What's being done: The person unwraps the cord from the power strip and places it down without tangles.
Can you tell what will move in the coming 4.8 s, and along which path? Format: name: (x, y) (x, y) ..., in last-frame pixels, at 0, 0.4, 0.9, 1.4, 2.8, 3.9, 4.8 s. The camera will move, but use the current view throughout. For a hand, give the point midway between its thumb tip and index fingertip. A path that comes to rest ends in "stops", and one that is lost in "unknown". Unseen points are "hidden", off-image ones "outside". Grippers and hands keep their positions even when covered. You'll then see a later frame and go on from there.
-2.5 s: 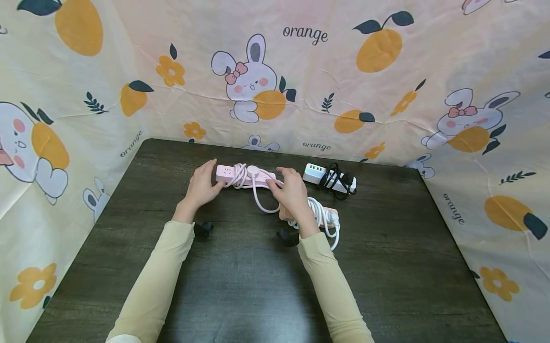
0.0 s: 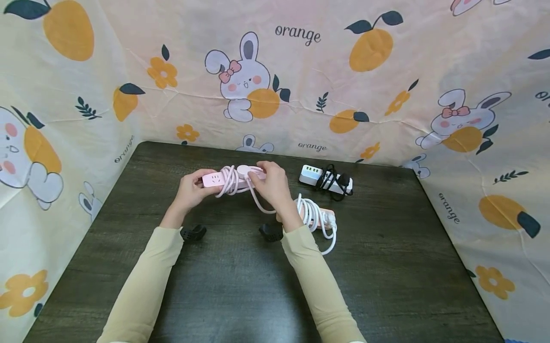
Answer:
pink power strip with pink cord: (235, 179) (227, 172) (234, 169) (257, 178) (285, 194) (280, 194) (266, 176)
left hand: (217, 181) (207, 176) (214, 172) (236, 180) (264, 194) (260, 193) (244, 179)
right hand: (252, 169) (249, 165) (252, 158) (272, 166) (289, 190) (284, 192) (297, 197)

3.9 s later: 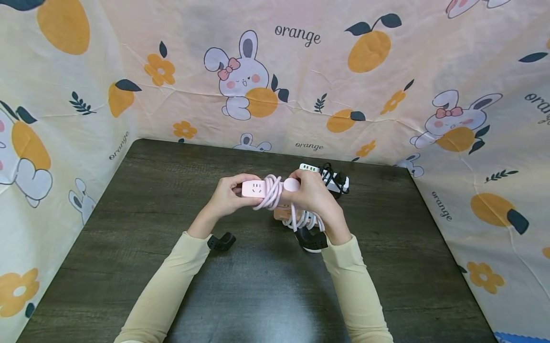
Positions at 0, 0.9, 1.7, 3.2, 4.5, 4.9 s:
pink power strip with pink cord: (278, 191) (265, 174) (266, 183) (248, 169) (255, 169) (261, 170)
left hand: (259, 191) (242, 177) (239, 184) (223, 174) (228, 168) (234, 168)
right hand: (282, 189) (296, 194) (371, 173) (432, 206) (392, 252) (391, 256)

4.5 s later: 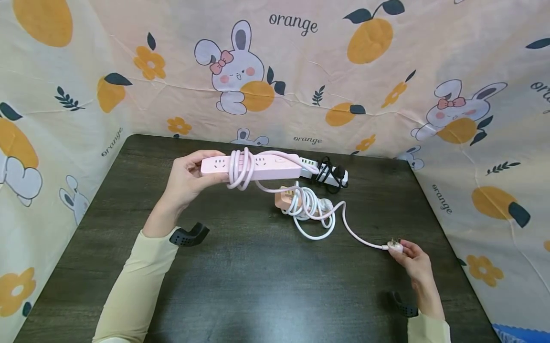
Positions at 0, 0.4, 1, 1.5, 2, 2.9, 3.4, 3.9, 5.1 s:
pink power strip with pink cord: (252, 167) (258, 168) (266, 175) (269, 177) (270, 178) (262, 182) (259, 179) (249, 167) (251, 177)
left hand: (224, 168) (230, 169) (239, 176) (242, 178) (242, 179) (235, 182) (231, 180) (223, 170) (225, 177)
right hand: (393, 246) (392, 251) (345, 204) (278, 193) (272, 197) (307, 177) (321, 183) (318, 204) (368, 173)

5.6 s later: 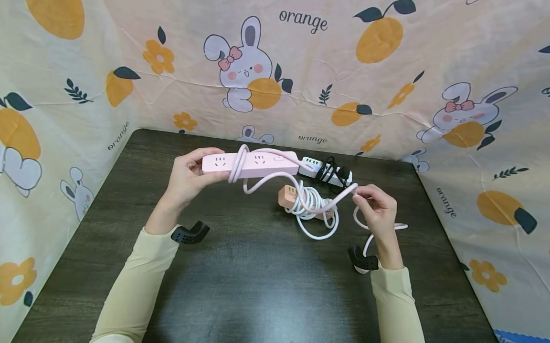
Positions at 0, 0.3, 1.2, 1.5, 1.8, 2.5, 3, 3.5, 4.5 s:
right hand: (354, 193) (337, 202) (313, 228) (311, 232) (309, 236) (296, 226) (255, 202) (263, 194) (311, 183)

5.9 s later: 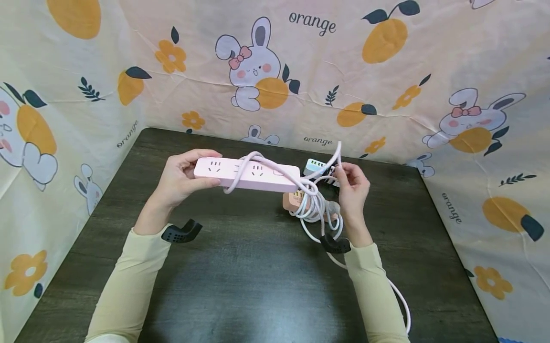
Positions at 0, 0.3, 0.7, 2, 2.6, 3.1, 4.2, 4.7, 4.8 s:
pink power strip with pink cord: (247, 173) (247, 173) (234, 161) (186, 183) (166, 178) (159, 178) (162, 189) stops
left hand: (219, 172) (220, 171) (208, 161) (161, 177) (143, 178) (137, 180) (138, 199) (143, 206) (143, 206)
right hand: (336, 166) (365, 173) (380, 193) (414, 185) (403, 193) (369, 225) (307, 267) (303, 275) (302, 275)

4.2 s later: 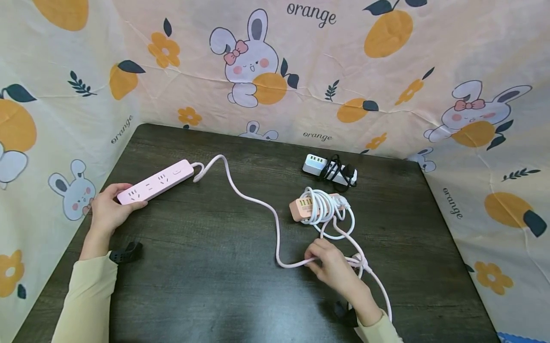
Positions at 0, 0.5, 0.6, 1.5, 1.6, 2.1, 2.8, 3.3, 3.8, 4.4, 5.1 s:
pink power strip with pink cord: (157, 184) (157, 188) (158, 188) (163, 193) (163, 193) (165, 190) (163, 195) stops
left hand: (133, 194) (139, 202) (139, 202) (148, 205) (149, 205) (175, 187) (250, 188) (282, 197) (301, 210) (303, 208) (305, 206)
right hand: (306, 264) (301, 271) (300, 272) (296, 271) (296, 271) (298, 267) (338, 233) (354, 216) (352, 208) (353, 205) (346, 202)

